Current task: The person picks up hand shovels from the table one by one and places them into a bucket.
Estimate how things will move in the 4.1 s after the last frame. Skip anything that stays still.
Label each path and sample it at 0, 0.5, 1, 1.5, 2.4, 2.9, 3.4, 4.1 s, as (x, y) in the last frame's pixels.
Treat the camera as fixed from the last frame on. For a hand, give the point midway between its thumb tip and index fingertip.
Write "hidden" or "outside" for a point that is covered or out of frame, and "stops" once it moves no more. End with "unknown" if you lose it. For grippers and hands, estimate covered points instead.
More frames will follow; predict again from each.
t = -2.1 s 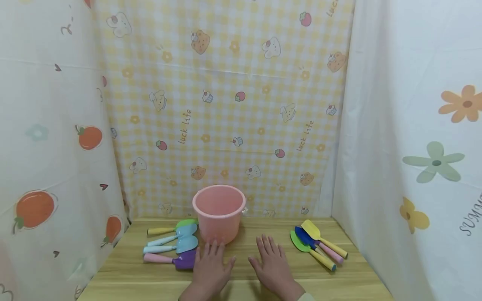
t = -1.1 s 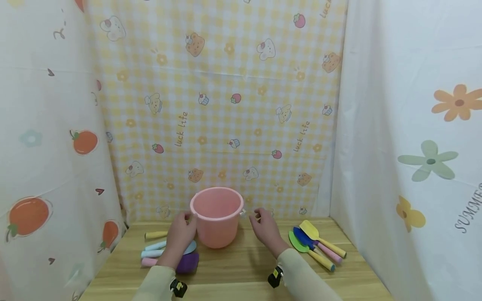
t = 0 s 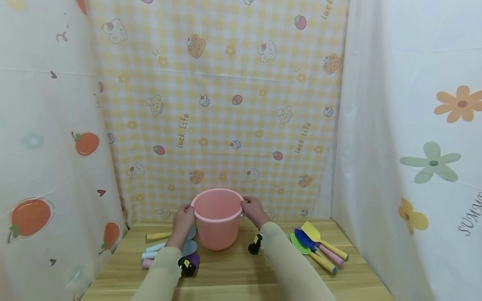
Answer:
pink plastic bucket: (218, 218) (217, 218) (222, 217) (235, 228) (246, 249) (247, 253) stops
left hand: (186, 207) (189, 207) (191, 204) (207, 209) (217, 227) stops
right hand: (238, 200) (237, 201) (242, 199) (258, 209) (273, 227) (272, 232) (272, 231) (296, 234)

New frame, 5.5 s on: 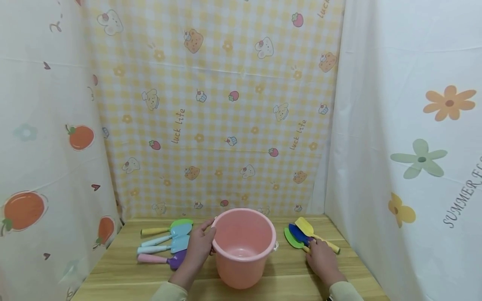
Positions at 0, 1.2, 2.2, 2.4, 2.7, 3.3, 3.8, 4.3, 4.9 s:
green shovel with yellow handle: (307, 249) (308, 250) (307, 250) (307, 251) (306, 252) (304, 253) (303, 250) (300, 247) (298, 241)
right hand: (307, 253) (306, 257) (302, 257) (301, 257) (300, 258) (298, 258) (297, 254) (296, 250) (293, 243)

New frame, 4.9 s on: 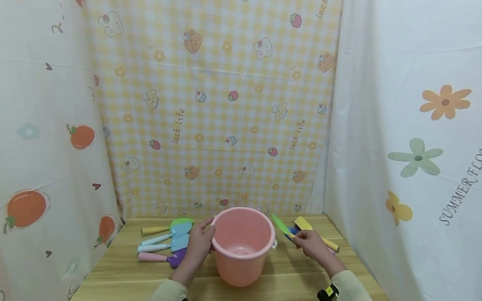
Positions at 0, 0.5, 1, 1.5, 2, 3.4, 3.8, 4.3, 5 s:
green shovel with yellow handle: (293, 236) (291, 229) (289, 225) (286, 222) (281, 222) (263, 228) (260, 229) (256, 230) (250, 232)
right hand: (292, 242) (290, 235) (287, 231) (284, 230) (280, 228) (265, 234) (261, 235) (258, 235) (252, 237)

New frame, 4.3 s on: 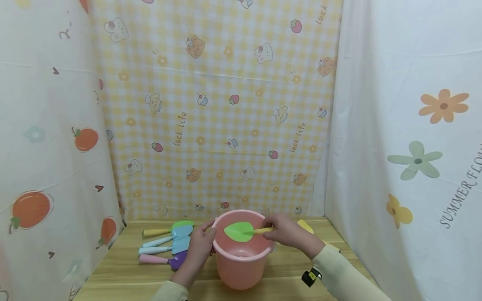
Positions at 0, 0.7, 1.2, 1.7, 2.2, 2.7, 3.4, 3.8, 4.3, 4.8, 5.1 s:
green shovel with yellow handle: (257, 232) (251, 234) (249, 237) (249, 242) (250, 246) (249, 248) (247, 250) stops
right hand: (259, 237) (253, 239) (250, 243) (250, 247) (253, 249) (253, 250) (250, 252) (252, 252) (252, 253) (248, 250) (244, 241)

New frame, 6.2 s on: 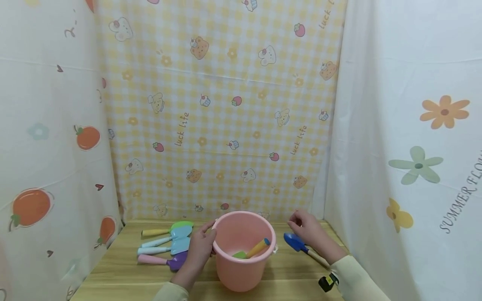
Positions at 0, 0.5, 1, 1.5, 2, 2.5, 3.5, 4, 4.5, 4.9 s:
right hand: (287, 225) (297, 232) (304, 243) (305, 251) (308, 256) (309, 258) (304, 260) stops

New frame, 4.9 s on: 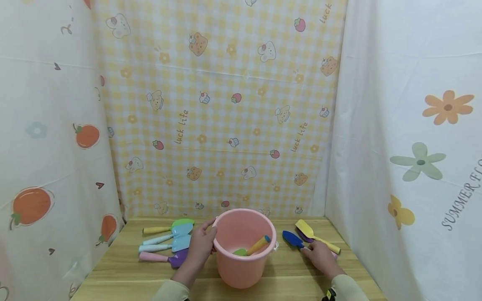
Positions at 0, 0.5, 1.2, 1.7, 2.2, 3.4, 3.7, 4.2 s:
dark blue shovel with wooden handle: (302, 246) (301, 239) (300, 234) (297, 230) (294, 227) (286, 221) (284, 220) (278, 221)
right hand: (305, 255) (303, 249) (301, 244) (299, 240) (297, 237) (289, 229) (288, 230) (281, 231)

